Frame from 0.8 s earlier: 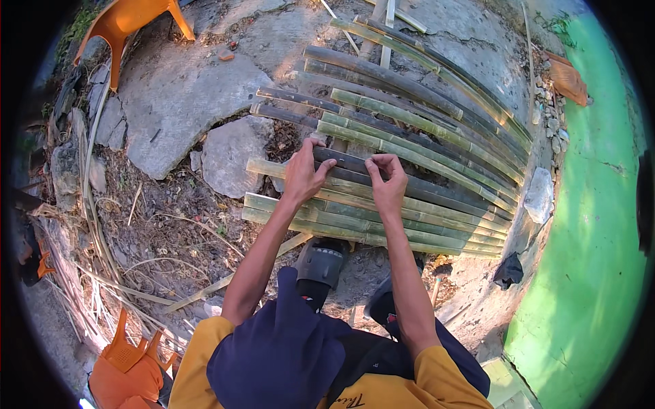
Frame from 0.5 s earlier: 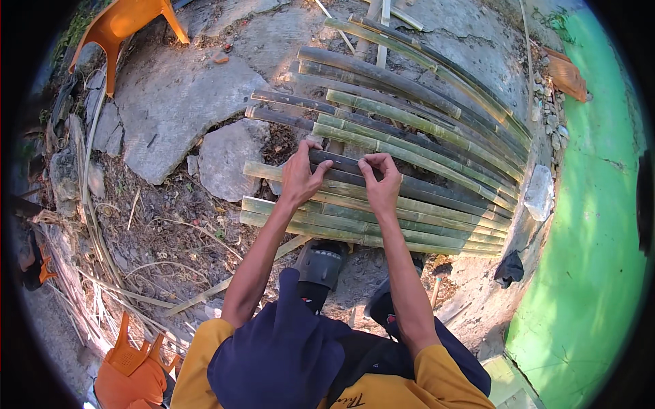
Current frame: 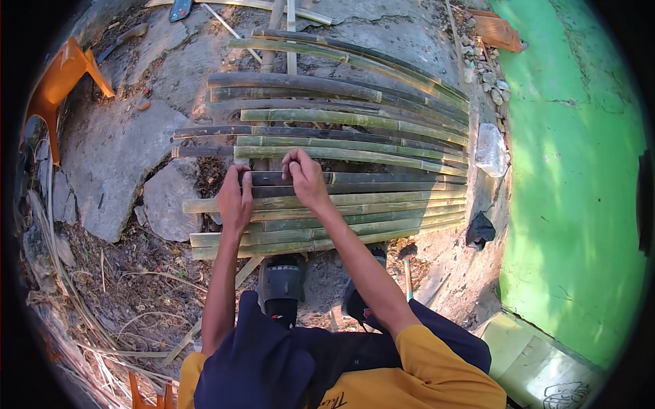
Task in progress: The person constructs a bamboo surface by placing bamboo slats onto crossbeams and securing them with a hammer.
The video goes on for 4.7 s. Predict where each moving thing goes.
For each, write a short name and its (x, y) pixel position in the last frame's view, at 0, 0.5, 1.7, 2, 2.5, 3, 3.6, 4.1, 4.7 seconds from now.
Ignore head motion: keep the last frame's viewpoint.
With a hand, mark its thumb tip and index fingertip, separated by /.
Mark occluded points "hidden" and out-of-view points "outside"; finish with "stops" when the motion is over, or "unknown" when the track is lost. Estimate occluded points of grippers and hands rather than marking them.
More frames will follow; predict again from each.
short dark bamboo slat: (343, 178) (350, 179) (345, 179) (346, 178) (345, 179) (345, 181) (349, 181) (360, 179) (344, 175)
left hand: (251, 170)/(244, 166) (252, 162)/(247, 169) (250, 178)/(243, 167) (255, 163)/(248, 159) (263, 165)/(258, 166) (262, 162)/(256, 165) (271, 168)/(262, 164) (273, 168)/(260, 159) (271, 174)/(250, 166)
right hand: (292, 160)/(286, 159) (269, 171)/(278, 166) (277, 187)/(279, 167) (279, 185)/(281, 165) (271, 175)/(278, 166) (270, 171)/(280, 169) (275, 170)/(284, 168) (314, 164)/(311, 164) (395, 242)/(388, 241)

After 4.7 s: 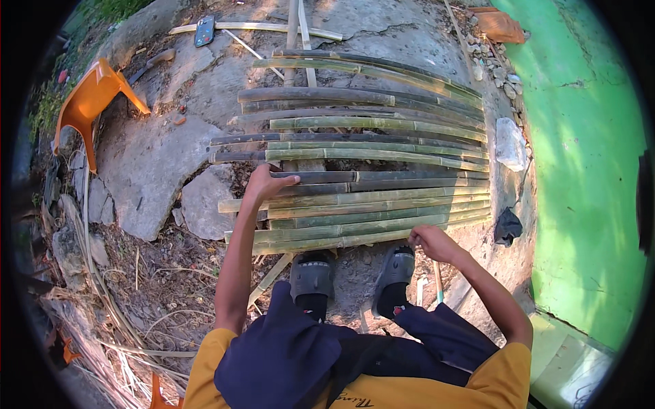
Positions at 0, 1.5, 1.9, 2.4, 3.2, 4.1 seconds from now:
left hand: (299, 177)/(279, 172) (270, 181)/(258, 167) (286, 185)/(266, 171) (287, 187)/(265, 171) (286, 186)/(265, 169) (292, 190)/(291, 180)
right hand: (420, 237)/(413, 237) (423, 229)/(420, 220) (349, 195)/(347, 190) (303, 181)/(301, 175) (304, 185)/(302, 180) (302, 186)/(299, 182)

